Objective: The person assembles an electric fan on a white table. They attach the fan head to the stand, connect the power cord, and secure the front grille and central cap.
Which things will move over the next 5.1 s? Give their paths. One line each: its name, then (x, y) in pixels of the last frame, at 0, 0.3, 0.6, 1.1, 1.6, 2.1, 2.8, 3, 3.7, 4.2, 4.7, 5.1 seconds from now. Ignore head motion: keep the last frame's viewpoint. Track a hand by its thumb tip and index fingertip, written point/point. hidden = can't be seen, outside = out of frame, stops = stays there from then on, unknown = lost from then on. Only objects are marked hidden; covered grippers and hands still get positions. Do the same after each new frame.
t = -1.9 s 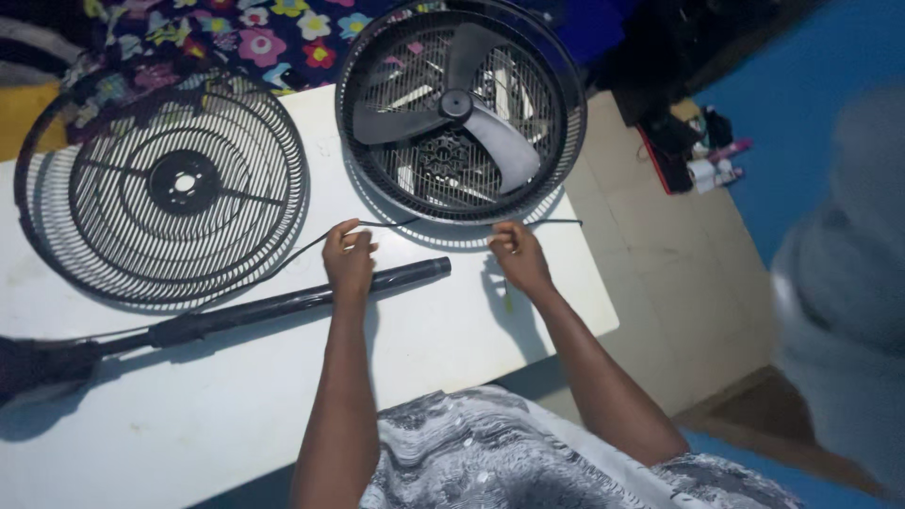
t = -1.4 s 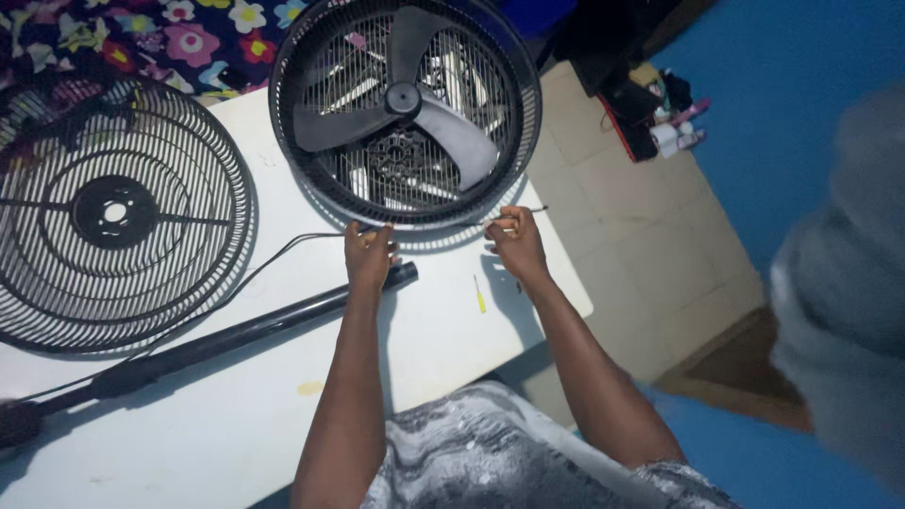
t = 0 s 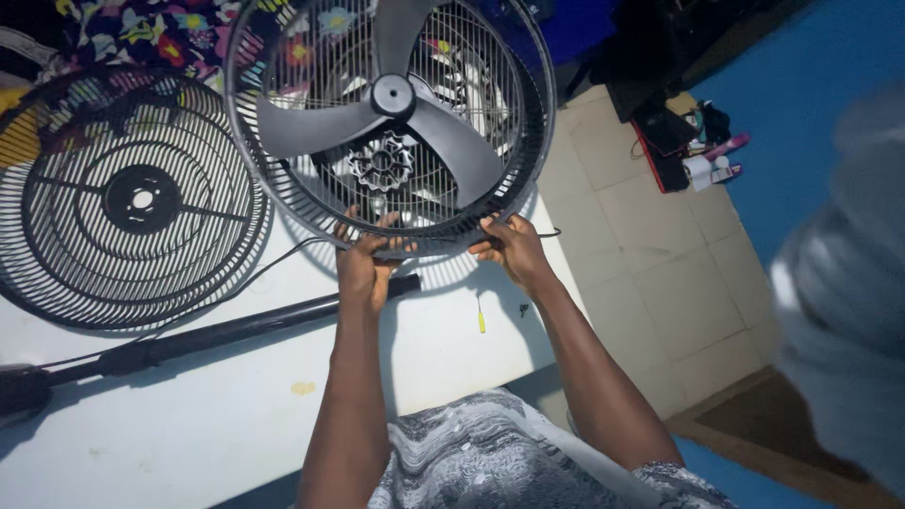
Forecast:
front fan grille with blades and nut inside: (390, 102) (349, 82) (257, 87) (188, 103) (190, 112) (249, 128) (416, 113) (423, 116) (430, 116) (430, 116) (414, 106) (410, 107)
round black slotted fan base: (431, 127) (431, 127) (431, 127) (431, 127) (442, 124) (550, 92) (569, 42) (562, 46) (556, 59) (560, 56) (583, 49) (574, 45)
small black ribbed locking ring: hidden hidden hidden (437, 130) (441, 128) (545, 97) (565, 45) (560, 49) (550, 64) (554, 60) (579, 53) (568, 49)
left hand: (383, 237)/(355, 208) (344, 232)/(314, 192) (297, 242)/(257, 206) (259, 252)/(212, 223) (263, 259)/(214, 230) (303, 257)/(253, 233) (418, 217)/(386, 198) (426, 220)/(396, 206) (393, 228)/(381, 220) (412, 223)/(399, 217) (418, 220)/(402, 213) (411, 213)/(406, 213)
right hand: (486, 219)/(486, 223) (477, 198)/(464, 214) (485, 215)/(488, 231) (483, 216)/(473, 219) (487, 214)/(483, 214) (563, 192)/(560, 191) (592, 164)/(590, 163) (592, 166)/(592, 167) (585, 178)/(583, 181) (590, 179)/(586, 179) (616, 175)/(611, 176) (609, 174)/(606, 172)

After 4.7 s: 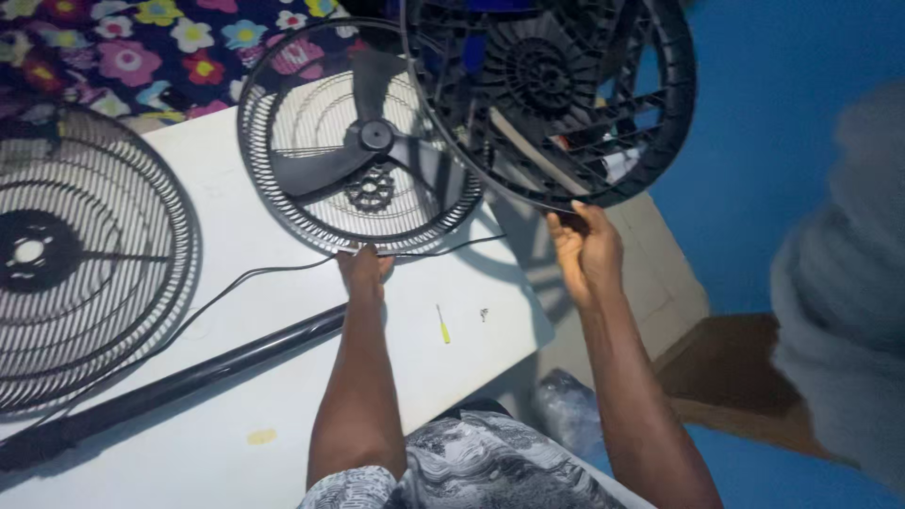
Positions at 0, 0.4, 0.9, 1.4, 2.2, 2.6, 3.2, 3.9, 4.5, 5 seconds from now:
black rear fan grille with centre hole: (50, 254) (50, 254) (50, 254) (48, 260) (351, 145) (363, 170) (268, 92) stops
front fan grille with blades and nut inside: (365, 139) (368, 145) (281, 117) stops
round black slotted fan base: (544, 76) (533, 73) (534, 80) (541, 92) (596, 93) (560, 110) (144, 150) outside outside outside
small black ribbed locking ring: (539, 78) (528, 75) (529, 81) (538, 91) (579, 92) (542, 105) (198, 123) (9, 203) (12, 236) (46, 209)
left hand: (374, 246)/(356, 238) (366, 240)/(360, 239) (196, 305)/(217, 310) (172, 308)/(180, 305) (360, 253)/(343, 240) (377, 270)/(378, 270) (128, 363)/(108, 360) outside outside outside
right hand: (581, 203)/(576, 203) (574, 203)/(571, 201) (574, 204)/(572, 201) (578, 215)/(574, 211) (605, 217)/(599, 210) (584, 230)/(577, 228) (330, 238)/(330, 246) (143, 257)/(143, 263) (135, 292)/(151, 300) (214, 321)/(220, 315)

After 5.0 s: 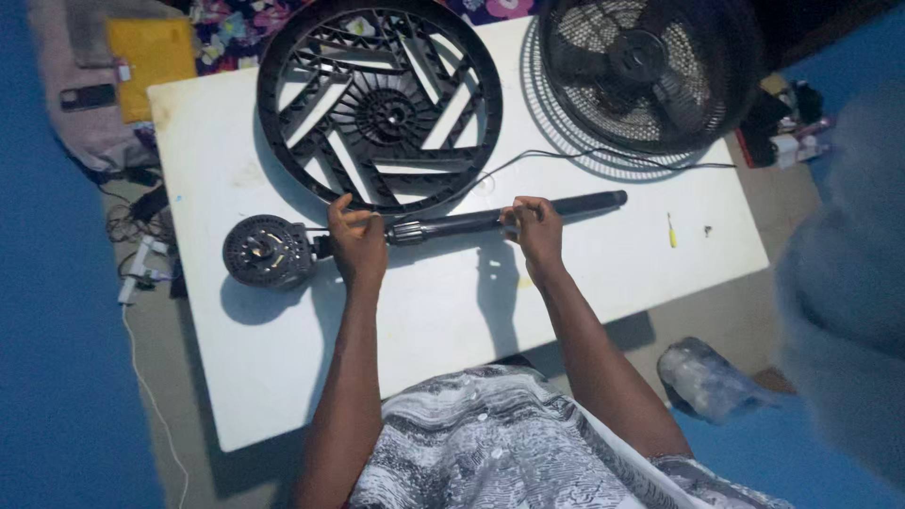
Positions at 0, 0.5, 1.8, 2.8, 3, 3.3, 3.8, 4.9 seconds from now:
small black ribbed locking ring: (385, 115) (385, 115) (385, 115) (434, 97) (446, 118) (496, 134) (586, 181) (587, 211)
left hand: (377, 217)/(350, 195) (412, 220)/(386, 206) (372, 167)/(370, 152) (400, 144)/(399, 130) (414, 148)/(411, 134) (449, 158)/(448, 144) (540, 175)/(538, 162) (445, 187)/(442, 172)
right hand: (518, 203)/(515, 202) (584, 214)/(579, 213) (410, 121)/(422, 112) (431, 120)/(443, 63) (442, 143)/(457, 84) (489, 161)/(513, 101) (581, 204)/(604, 163) (521, 176)/(541, 146)

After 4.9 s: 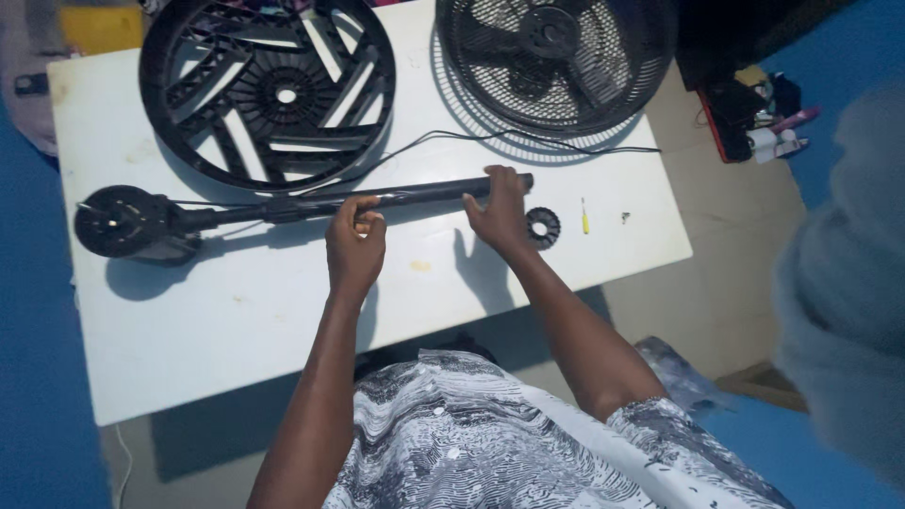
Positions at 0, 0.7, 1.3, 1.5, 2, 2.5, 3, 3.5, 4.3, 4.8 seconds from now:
round black slotted fan base: (273, 79) (259, 93) (243, 80) (221, 55) (313, 60) (390, 124) (538, 184) (738, 140) outside outside
black fan pole with motor and cord: (300, 208) (300, 208) (300, 208) (300, 208) (300, 208) (300, 208) (300, 208) (300, 208) (300, 208) (313, 191)
left hand: (379, 218)/(376, 202) (241, 221)/(240, 207) (261, 204)/(232, 201) (273, 185)/(270, 190) (334, 191)/(307, 149) (380, 169)/(384, 183) (473, 187)/(453, 172) (409, 201)/(404, 193) (473, 163)/(469, 152) (439, 199)/(436, 172)
right hand: (469, 199)/(487, 169) (378, 166)/(385, 174) (390, 148)/(384, 151) (400, 141)/(394, 144) (485, 141)/(513, 123) (463, 242)/(472, 207) (537, 235)/(549, 231) (676, 185)/(705, 175) (676, 104)/(691, 111) (661, 61)/(672, 68)

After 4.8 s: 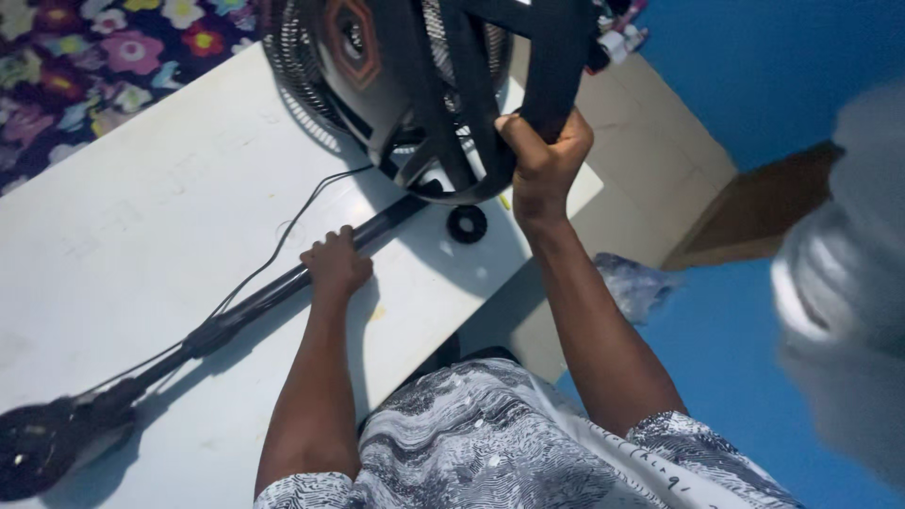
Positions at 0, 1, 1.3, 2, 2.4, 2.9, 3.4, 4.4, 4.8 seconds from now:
round black slotted fan base: (450, 64) (435, 67) (429, 92) (454, 85) (482, 103) (485, 123) (478, 146) (461, 167) (454, 189)
black fan pole with motor and cord: (233, 318) (196, 349) (190, 371) (192, 389) (195, 380) (177, 374) (168, 372) (177, 371) (171, 365)
left hand: (363, 261)/(348, 235) (359, 265)/(315, 260) (366, 281)/(316, 286) (366, 287)/(316, 287) (355, 277)/(300, 282) (332, 269)/(280, 277) (312, 261)/(268, 271) (320, 258)/(270, 264) (294, 272)/(269, 270)
right hand: (507, 119)/(518, 121) (507, 104)/(528, 110) (503, 128)/(524, 126) (519, 137)/(529, 101) (541, 176)/(550, 156) (548, 201)/(555, 180) (546, 228)/(556, 218) (513, 239)/(514, 222) (501, 260)/(507, 252)

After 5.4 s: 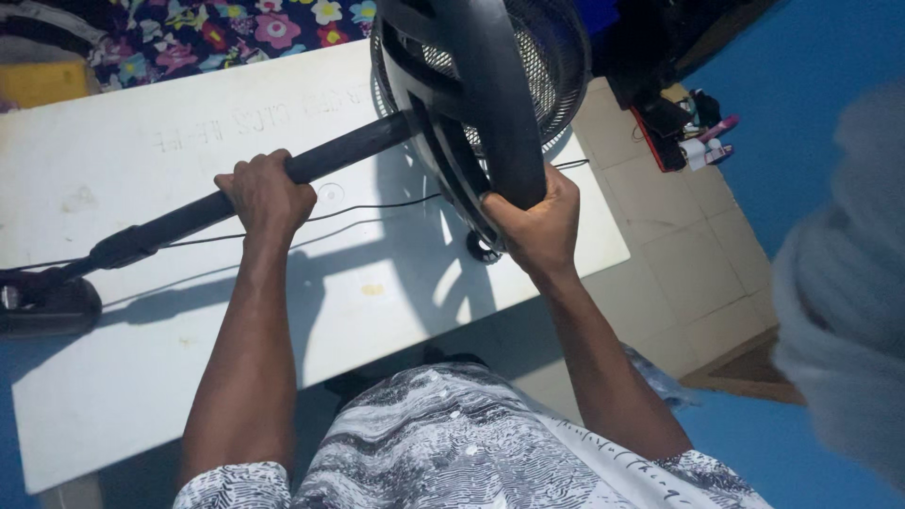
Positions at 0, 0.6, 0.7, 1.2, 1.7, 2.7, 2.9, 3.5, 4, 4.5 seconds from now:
round black slotted fan base: (467, 106) (463, 125) (460, 127) (453, 130) (441, 149) (371, 165) (389, 157) (436, 165) (457, 160) (461, 157)
black fan pole with motor and cord: (191, 218) (187, 229) (184, 229) (180, 226) (195, 236) (141, 229) (148, 229) (177, 238) (174, 236) (170, 251)
left hand: (289, 193)/(293, 178) (285, 213)/(287, 197) (285, 215)/(287, 192) (285, 212)/(288, 204) (311, 229)/(301, 207) (314, 224)/(288, 197) (326, 212)/(308, 183) (354, 206)/(344, 177) (344, 225)/(353, 199) (353, 211)/(361, 206)
right hand: (488, 195)/(498, 189) (483, 233)/(494, 224) (481, 234)/(492, 228) (471, 233)/(484, 227) (450, 256)/(464, 243) (368, 247)/(385, 220) (404, 206)/(435, 165) (438, 103)/(460, 50) (463, 156)/(453, 160) (445, 199)/(430, 208)

